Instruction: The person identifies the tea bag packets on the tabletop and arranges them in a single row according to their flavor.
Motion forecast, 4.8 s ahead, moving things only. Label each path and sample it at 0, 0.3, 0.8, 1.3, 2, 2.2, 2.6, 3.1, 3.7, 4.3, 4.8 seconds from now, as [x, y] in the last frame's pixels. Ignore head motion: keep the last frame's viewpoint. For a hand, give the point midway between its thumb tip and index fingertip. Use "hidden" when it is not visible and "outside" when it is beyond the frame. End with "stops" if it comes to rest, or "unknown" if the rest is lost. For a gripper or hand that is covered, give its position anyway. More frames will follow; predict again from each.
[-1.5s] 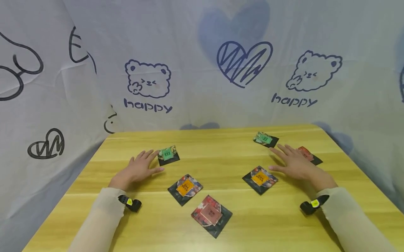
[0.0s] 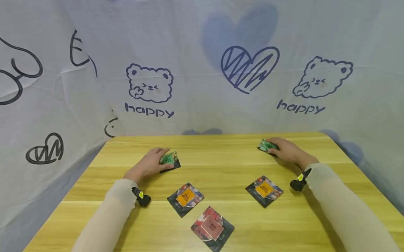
green tea packet: [268, 147] [269, 147] [268, 148] [267, 151] [268, 154] [267, 154] [267, 155] [264, 158] [255, 162] [244, 164] [236, 165]
left hand: [172, 155] [173, 156] [174, 158] [174, 161] [172, 163] stops
right hand: [262, 144] [262, 143] [262, 145] [261, 149] [260, 152] [259, 152] [256, 153] [254, 156] [246, 160] [235, 162] [227, 163]

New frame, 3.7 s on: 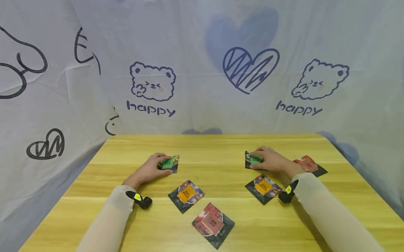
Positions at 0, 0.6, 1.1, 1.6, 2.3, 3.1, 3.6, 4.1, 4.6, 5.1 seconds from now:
green tea packet: [255, 160] [244, 162] [237, 163] [228, 164] [216, 164] [204, 166] [197, 166] [192, 165] stops
right hand: [245, 159] [235, 160] [228, 162] [218, 164] [207, 164] [195, 165] [189, 165] [184, 165] stops

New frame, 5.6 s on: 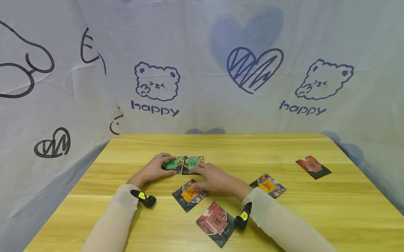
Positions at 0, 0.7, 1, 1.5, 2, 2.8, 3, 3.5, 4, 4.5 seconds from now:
orange tea packet: [190, 195] [189, 196] [189, 195] [195, 194] [201, 191] [209, 187] [210, 187] [213, 183] [215, 181] [217, 177]
right hand: [189, 177] [182, 195] [182, 195] [189, 194] [194, 191] [204, 186] [203, 187] [208, 183] [209, 180] [210, 175]

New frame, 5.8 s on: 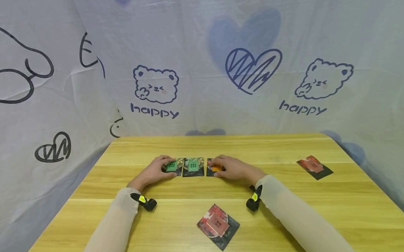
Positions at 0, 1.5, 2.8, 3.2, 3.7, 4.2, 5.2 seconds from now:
orange tea packet: [268, 189] [268, 189] [268, 189] [268, 189] [268, 190] [267, 187] [262, 178]
right hand: [210, 168] [221, 165] [252, 177] [254, 181] [256, 183] [255, 183] [251, 176]

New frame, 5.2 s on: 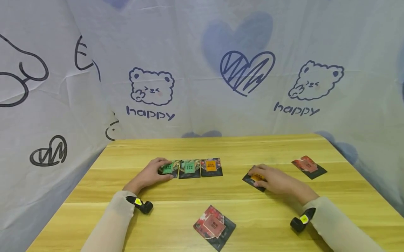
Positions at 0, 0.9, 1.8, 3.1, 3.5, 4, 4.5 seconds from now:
orange tea packet: [258, 178] [244, 168] [236, 166] [232, 165] stops
right hand: [247, 176] [233, 170] [225, 166] [220, 166] [220, 170] [217, 187] [212, 205]

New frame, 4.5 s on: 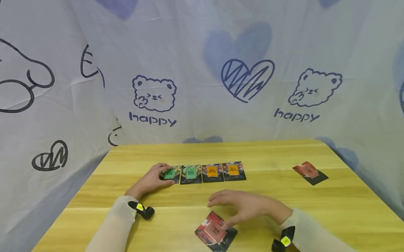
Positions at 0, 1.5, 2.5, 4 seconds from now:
red tea packet: [216, 232] [215, 236] [230, 227] [258, 197]
right hand: [213, 210] [210, 234] [223, 226] [248, 194]

